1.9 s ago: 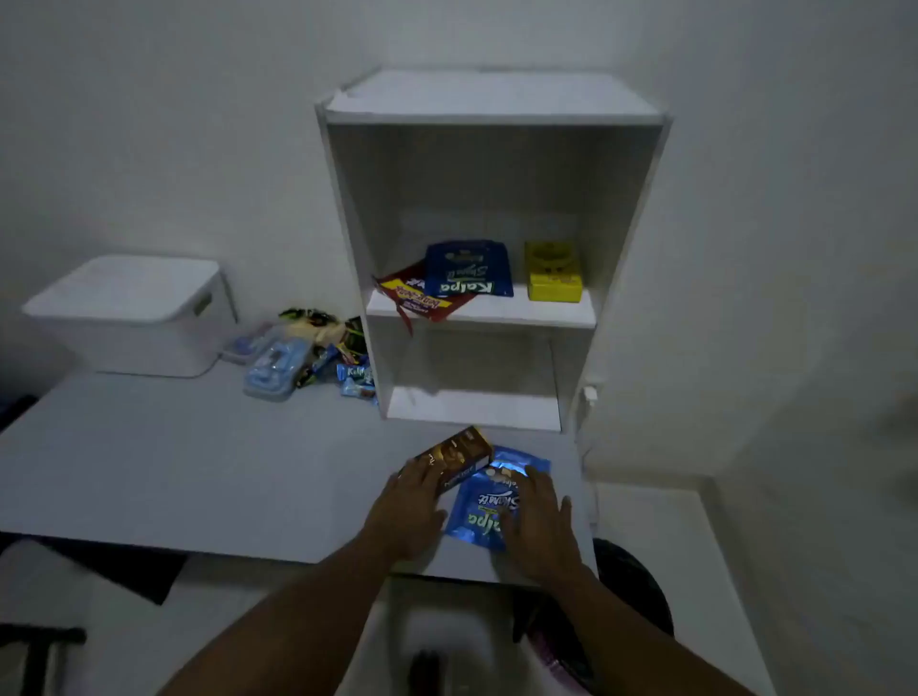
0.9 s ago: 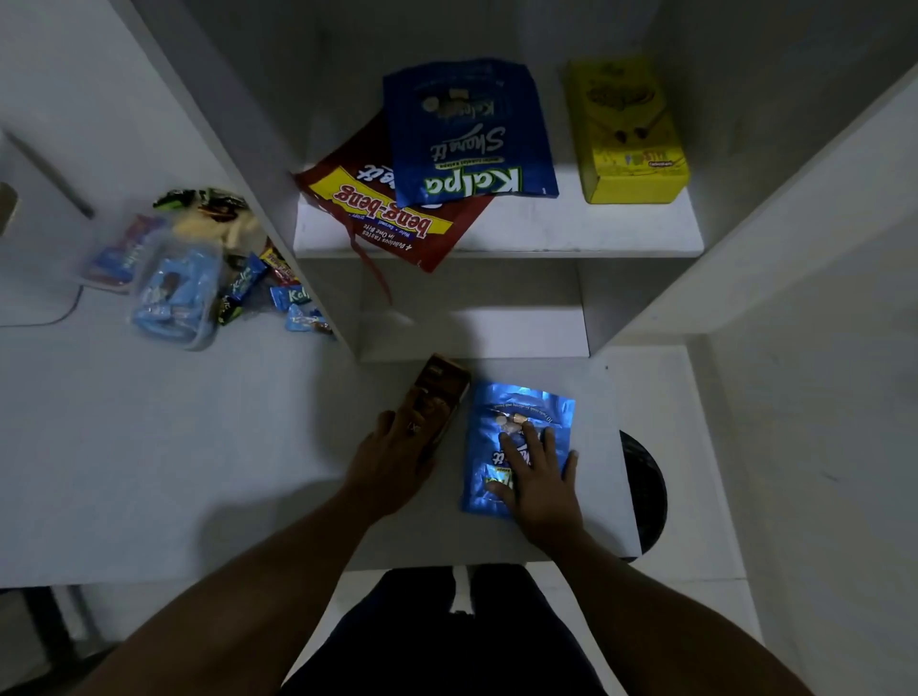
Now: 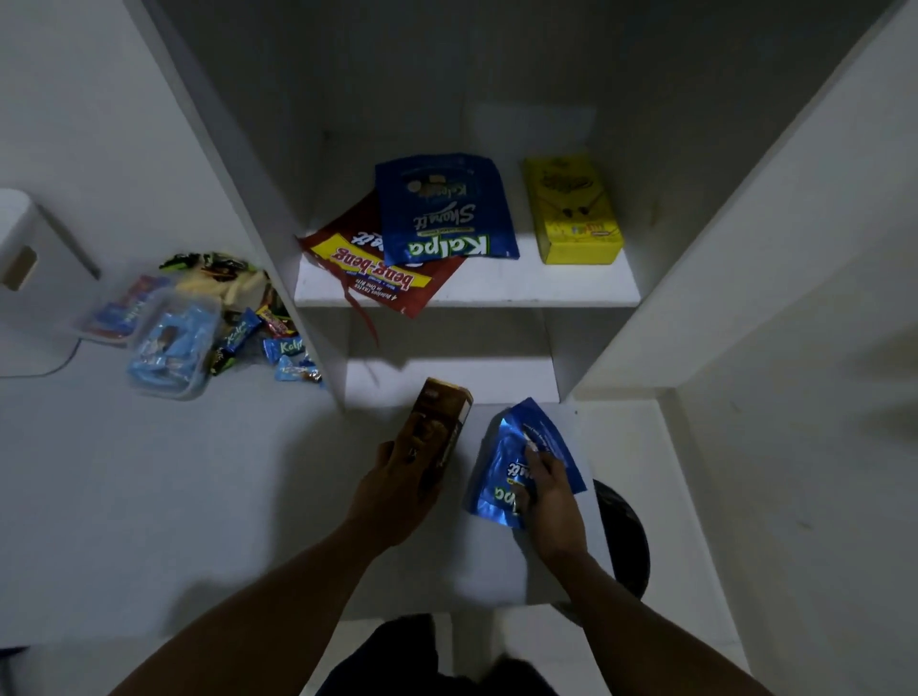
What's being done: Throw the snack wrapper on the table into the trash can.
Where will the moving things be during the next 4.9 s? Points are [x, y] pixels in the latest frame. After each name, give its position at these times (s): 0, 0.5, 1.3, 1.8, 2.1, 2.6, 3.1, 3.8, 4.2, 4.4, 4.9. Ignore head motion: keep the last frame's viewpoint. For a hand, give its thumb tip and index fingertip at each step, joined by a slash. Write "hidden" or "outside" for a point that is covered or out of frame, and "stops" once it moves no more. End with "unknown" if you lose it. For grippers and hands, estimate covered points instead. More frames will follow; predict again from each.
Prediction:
brown snack box: [438, 422] [599, 460] [748, 533] [668, 512] [626, 531] [586, 536] hidden hidden hidden hidden hidden
blue Kalpa snack pouch: [524, 462] [674, 490] [789, 572] [709, 541] [643, 550] [601, 550] [567, 544] stops
left hand: [438, 487]/[438, 426] [606, 515]/[606, 457] [765, 592]/[748, 531] [689, 554]/[666, 507] [649, 565]/[622, 529] [611, 557]/[582, 534] [625, 542]/[584, 525] [652, 435]/[601, 402] [523, 350]/[471, 291] [455, 319]/[405, 251] [472, 235]/[426, 182]
right hand: [520, 479]/[528, 445] [688, 523]/[706, 489] [832, 613]/[838, 574] [744, 557]/[737, 527] [666, 551]/[657, 530] [623, 550]/[614, 537] [638, 527]/[631, 532] [692, 392]/[673, 382] [607, 305]/[592, 280] [554, 253]/[541, 226] [555, 209]/[565, 209]

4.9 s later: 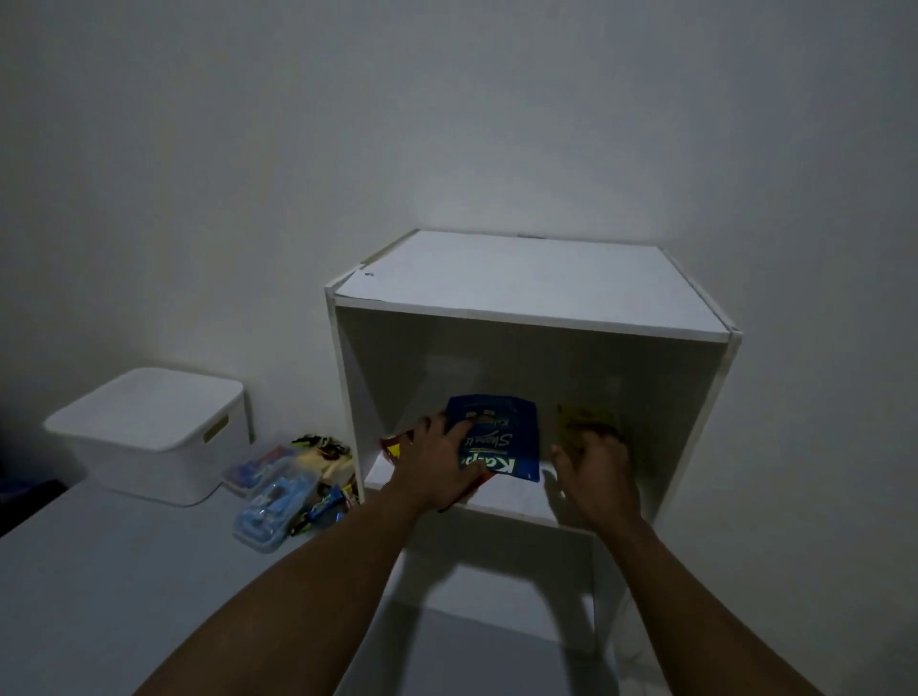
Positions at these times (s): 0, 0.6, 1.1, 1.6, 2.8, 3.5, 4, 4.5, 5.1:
red and blue snack wrappers: [473, 441] [470, 448] [471, 455] [478, 431] [492, 443] outside outside outside outside
yellow snack box: [584, 429] [582, 436] [576, 441] [573, 439] [578, 438] outside outside outside outside
left hand: [489, 455]/[469, 415] [479, 475]/[468, 443] [472, 477]/[459, 457] [459, 465]/[483, 422] [472, 431]/[489, 389] outside/[616, 635] outside outside outside
right hand: [556, 446]/[567, 448] [547, 456]/[565, 456] [538, 466]/[558, 447] [535, 468]/[556, 450] [547, 462]/[575, 441] outside outside outside outside

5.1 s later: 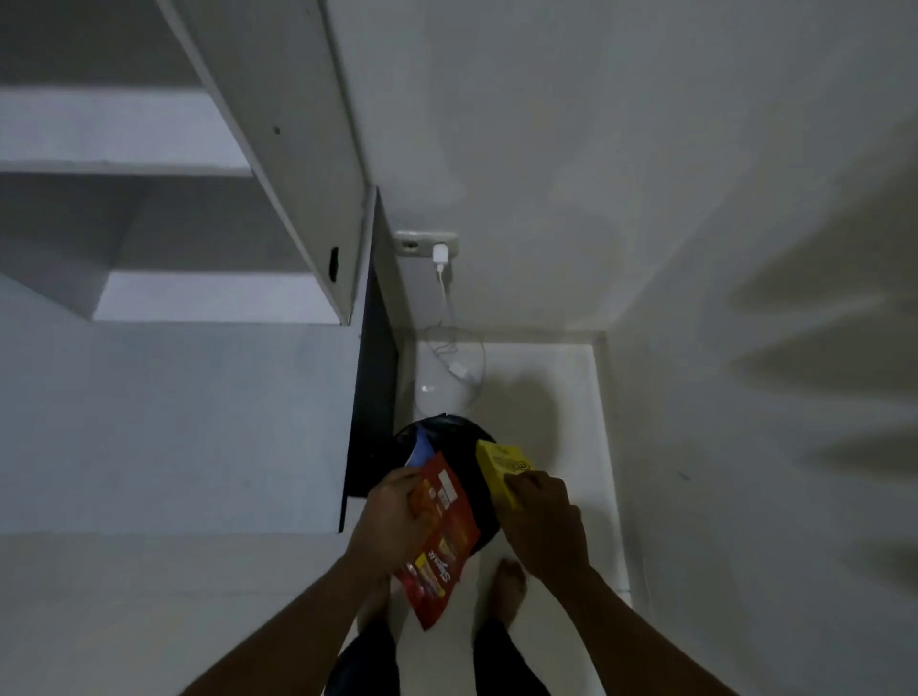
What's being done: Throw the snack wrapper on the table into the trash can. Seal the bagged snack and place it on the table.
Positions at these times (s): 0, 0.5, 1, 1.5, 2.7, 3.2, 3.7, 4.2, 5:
red and blue snack wrappers: [438, 534] [435, 523] [445, 498] [445, 498] hidden hidden hidden hidden hidden
yellow snack box: [503, 474] [469, 488] [448, 475] [448, 475] hidden hidden hidden hidden hidden
left hand: [430, 509]/[437, 486] [423, 514]/[413, 494] [437, 507]/[420, 482] [437, 467]/[424, 445] outside outside outside outside outside
right hand: [494, 496]/[506, 484] [466, 499]/[468, 496] [458, 474]/[460, 485] [450, 420]/[448, 413] outside outside outside outside outside/[26, 200]

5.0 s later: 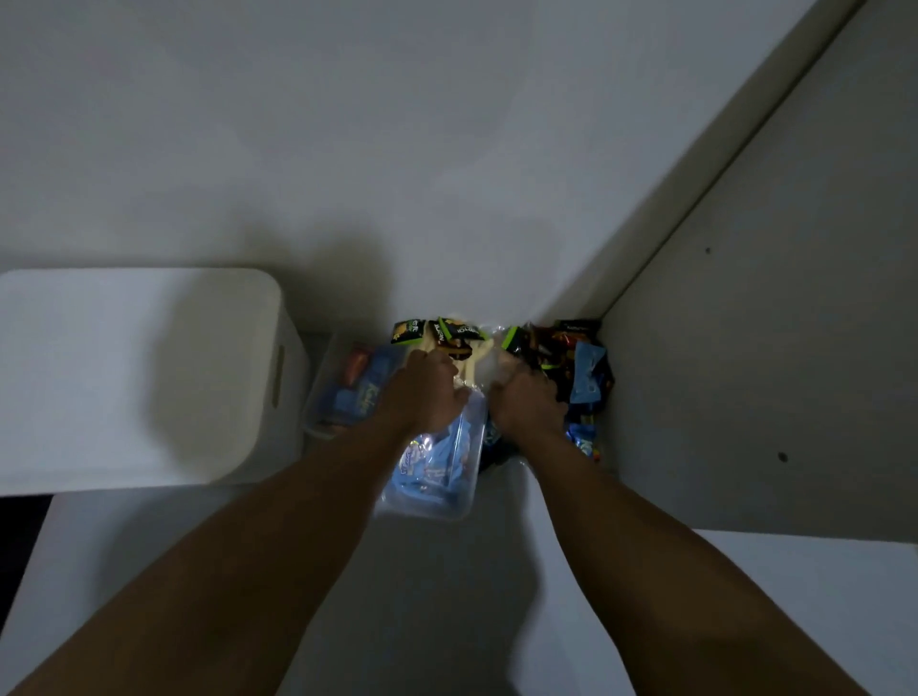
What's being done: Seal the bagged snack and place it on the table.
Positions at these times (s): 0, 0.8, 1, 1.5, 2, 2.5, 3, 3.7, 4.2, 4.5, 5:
clear bag of yellow snack sticks: [470, 360] [462, 350] [431, 330] [323, 447] [204, 486] [190, 464] [201, 462] [169, 442] [162, 449] [161, 438] [173, 429]
left hand: [466, 389]/[444, 391] [442, 375]/[447, 342] [390, 328]/[377, 286] [227, 393]/[241, 392] outside outside outside outside outside outside outside
right hand: [492, 387]/[507, 378] [468, 316]/[469, 283] [454, 313]/[448, 281] [292, 408]/[310, 355] outside/[16, 464] outside/[27, 412] outside/[0, 434] [10, 407]/[95, 442] [57, 382]/[128, 427] [37, 388]/[116, 399] outside

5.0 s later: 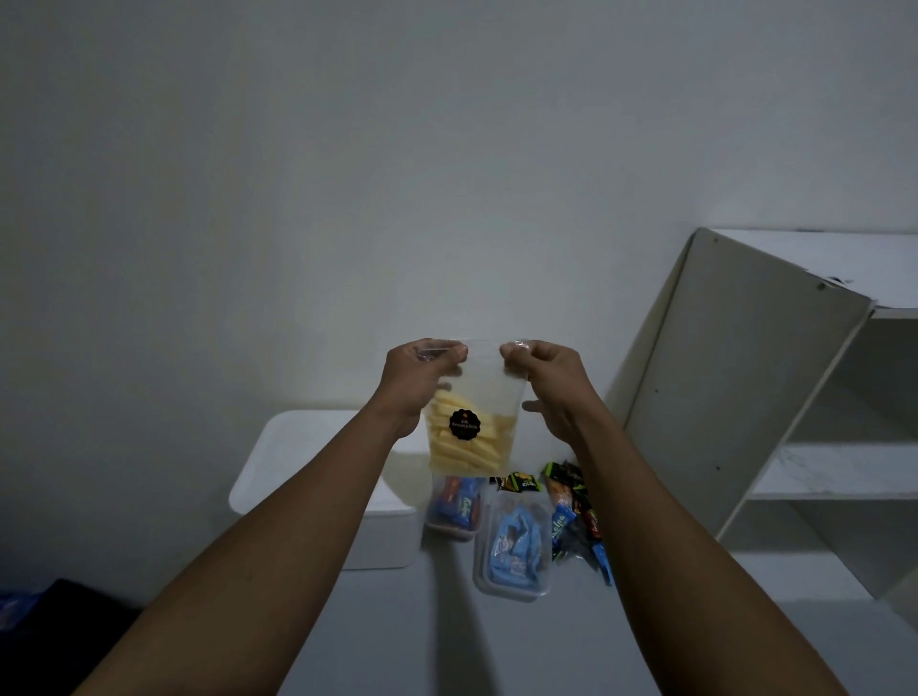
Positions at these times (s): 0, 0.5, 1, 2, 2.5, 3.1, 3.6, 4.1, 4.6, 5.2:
clear bag of yellow snack sticks: [472, 410] [475, 406] [480, 404] [481, 400] [468, 424] [442, 423] [444, 428] [482, 437] [469, 435] [472, 431]
left hand: [467, 352]/[463, 349] [469, 347]/[466, 344] [469, 345]/[467, 344] [455, 332]/[456, 337] [478, 351]/[488, 358] [433, 348]/[444, 360] [430, 354]/[440, 367] [479, 370]/[483, 370] [471, 381]/[474, 373] [484, 395]/[472, 366]
right hand: [499, 347]/[500, 355] [500, 342]/[497, 347] [521, 335]/[515, 343] [521, 342]/[518, 350] [481, 357]/[491, 371] [480, 381]/[485, 399] [489, 398]/[527, 426] [493, 386]/[484, 399] [493, 380]/[482, 386] [492, 377]/[483, 385]

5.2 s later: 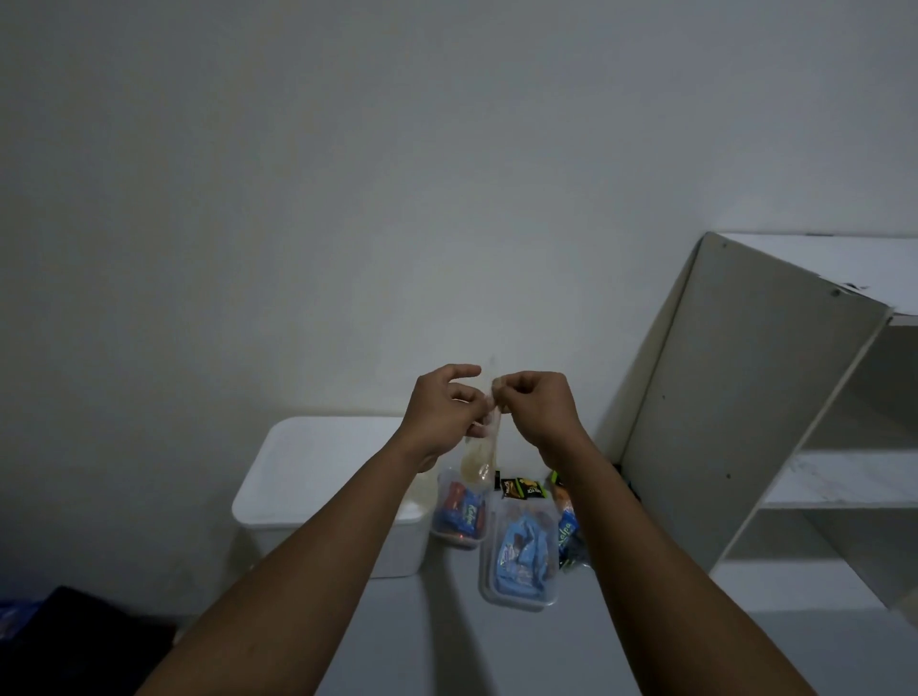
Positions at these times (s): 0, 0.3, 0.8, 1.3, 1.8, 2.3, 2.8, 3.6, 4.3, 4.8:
clear bag of yellow snack sticks: [480, 441] [473, 435] [473, 432] [473, 433] [477, 434] [477, 473] [466, 651] outside outside hidden
left hand: [492, 403]/[479, 373] [484, 407]/[473, 372] [482, 411]/[482, 385] [475, 390]/[472, 384] [472, 392]/[479, 397] [471, 411]/[476, 415] [454, 683]/[442, 624] [481, 636]/[460, 603] [556, 489]/[544, 480] [570, 502]/[560, 496]
right hand: [500, 385]/[491, 393] [489, 404]/[485, 403] [492, 411]/[486, 399] [488, 397]/[484, 412] [493, 392]/[487, 409] [499, 480]/[493, 475] [482, 645]/[505, 612] [508, 649]/[522, 617] [586, 511]/[580, 507] [581, 533]/[582, 517]

